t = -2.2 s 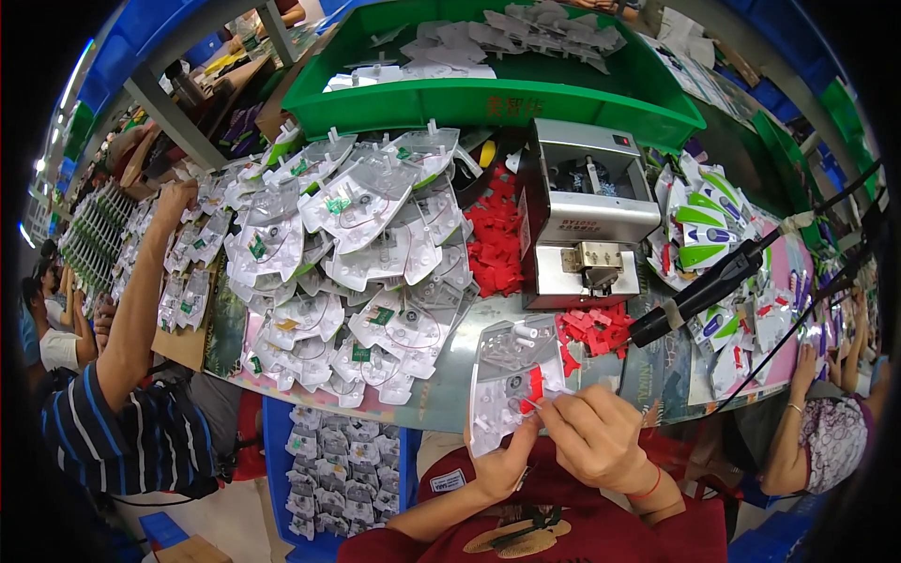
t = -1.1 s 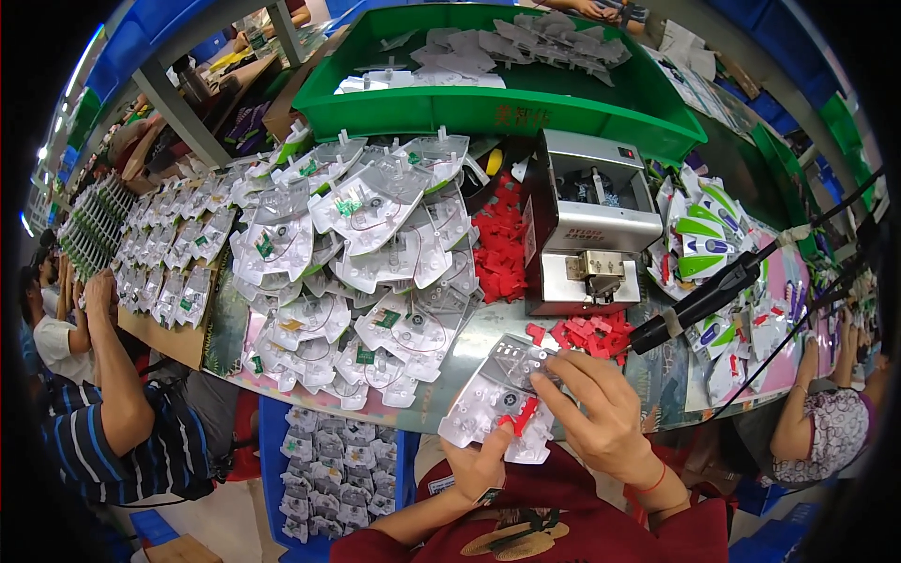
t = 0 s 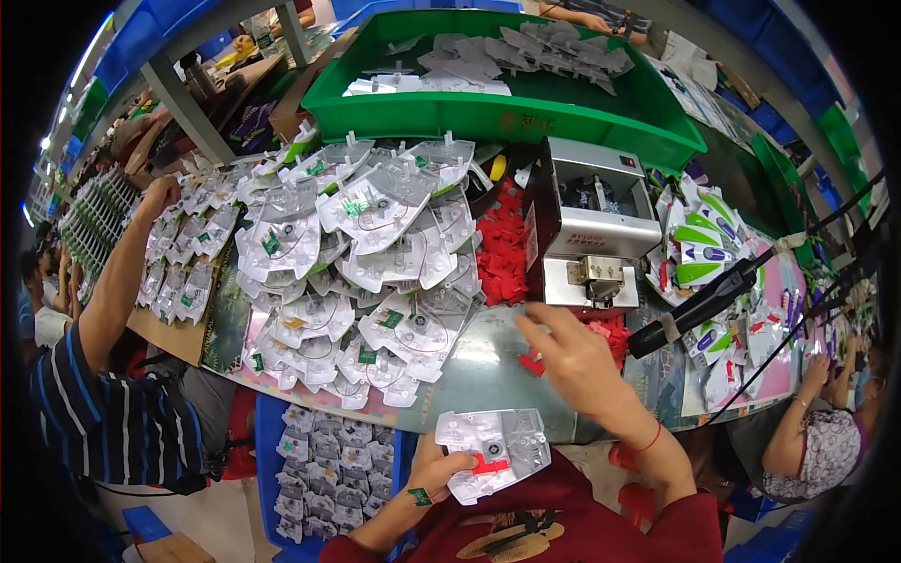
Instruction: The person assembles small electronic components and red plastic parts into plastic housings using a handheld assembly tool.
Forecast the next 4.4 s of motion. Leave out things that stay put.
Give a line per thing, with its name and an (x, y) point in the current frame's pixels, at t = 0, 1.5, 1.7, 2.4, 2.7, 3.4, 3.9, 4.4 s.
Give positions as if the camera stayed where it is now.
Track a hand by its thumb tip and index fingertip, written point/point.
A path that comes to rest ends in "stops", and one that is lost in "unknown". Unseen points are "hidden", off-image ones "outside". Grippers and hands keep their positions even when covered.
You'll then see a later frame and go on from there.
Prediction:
white and clear plastic housing: (493, 449) (507, 452) (517, 449) (547, 467) (546, 460) (552, 403) (559, 388) (554, 404)
small red plastic lever: (490, 464) (503, 468) (511, 468) (539, 479) (535, 473) (544, 422) (548, 403) (544, 421)
small red plastic lever: hidden (507, 323) (527, 406) (543, 450) (540, 446) (538, 392) (547, 380) (540, 387)
left hand: (471, 462)/(474, 430) (487, 463)/(497, 435) (499, 460)/(513, 429) (526, 470)/(538, 437) (519, 460)/(538, 428) (527, 415)/(533, 379) (535, 405)/(534, 375) (527, 411)/(529, 371)
right hand: (535, 349)/(524, 324) (523, 339)/(517, 328) (538, 402)/(528, 392) (545, 444)/(544, 438) (544, 431)/(539, 426) (547, 101)/(531, 85) (497, 53)/(484, 52) (553, 56)/(554, 49)

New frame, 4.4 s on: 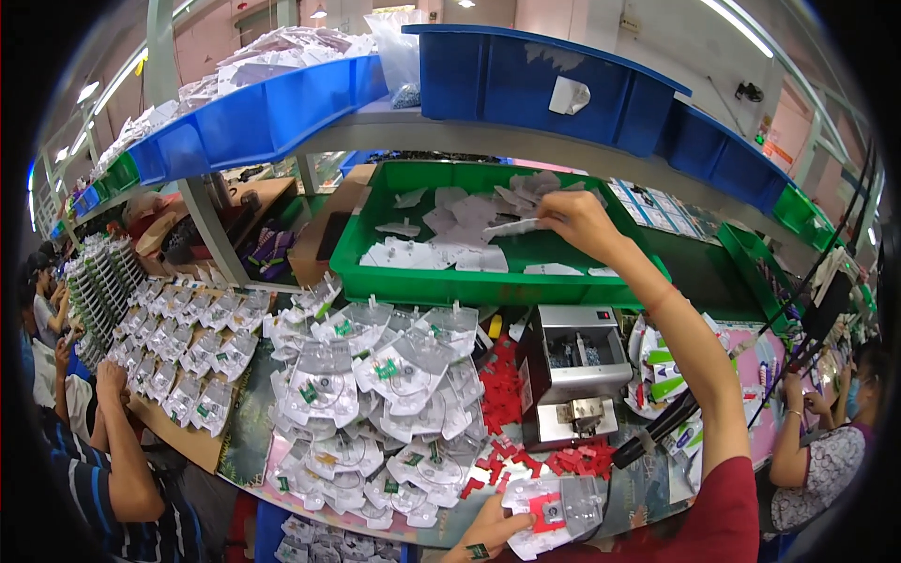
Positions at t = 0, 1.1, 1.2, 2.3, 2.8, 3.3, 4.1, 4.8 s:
white and clear plastic housing: (555, 512) (556, 489) (562, 492) (591, 498) (580, 505) (574, 502) (539, 510) (531, 493)
small red plastic lever: (548, 526) (563, 499) (569, 503) (591, 512) (577, 521) (569, 515) (534, 525) hidden
small red plastic lever: (542, 501) (550, 479) (557, 482) (586, 483) (571, 496) (562, 500) (527, 504) (521, 491)
white plastic cover plate: (515, 227) (592, 466) (601, 472) (620, 483) (605, 494) (595, 491) (560, 502) (551, 484)
black electric screwdriver: (662, 426) (662, 426) (662, 426) hidden hidden hidden (666, 414) (688, 395)
left hand: (533, 520)/(531, 489) (550, 491)/(553, 466) (556, 496)/(560, 471) (585, 499)/(593, 481) (574, 513)/(577, 484) (566, 514)/(569, 481) (550, 516)/(539, 488) (544, 499)/(533, 477)
right hand: (547, 226)/(548, 220) (612, 502)/(612, 486) (623, 484)/(626, 459) (641, 482)/(641, 473) (627, 510)/(610, 474) (593, 525)/(590, 476) (642, 441)/(663, 412) (598, 421)/(607, 408)

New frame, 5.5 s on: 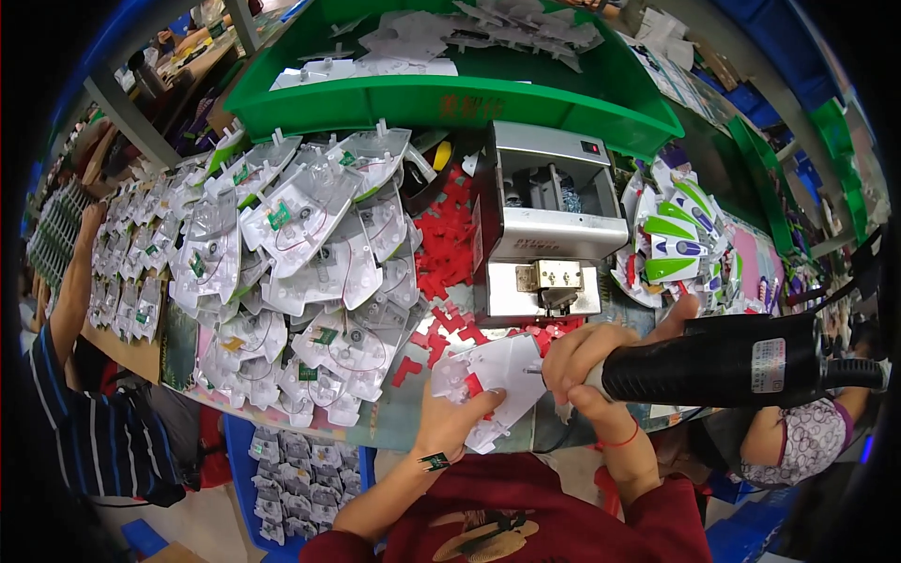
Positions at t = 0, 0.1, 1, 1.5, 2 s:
white and clear plastic housing: (486, 388) (488, 388) (505, 397) (516, 409) (526, 410)
small red plastic lever: (473, 383) (477, 383) (492, 388) (507, 398) (516, 402)
white plastic cover plate: (510, 376) (511, 377) (526, 390) (538, 404) (544, 407)
black electric screwdriver: (697, 366) (694, 369) (694, 266) (703, 352) (696, 417)
left hand: (503, 397)/(490, 365) (507, 399)/(494, 364) (515, 410)/(509, 367) (528, 419)/(528, 385) (535, 424)/(538, 392)
right hand: (554, 393)/(609, 313) (554, 401)/(607, 328) (570, 288)/(582, 287) (578, 396)/(657, 290) (558, 453)/(598, 408)

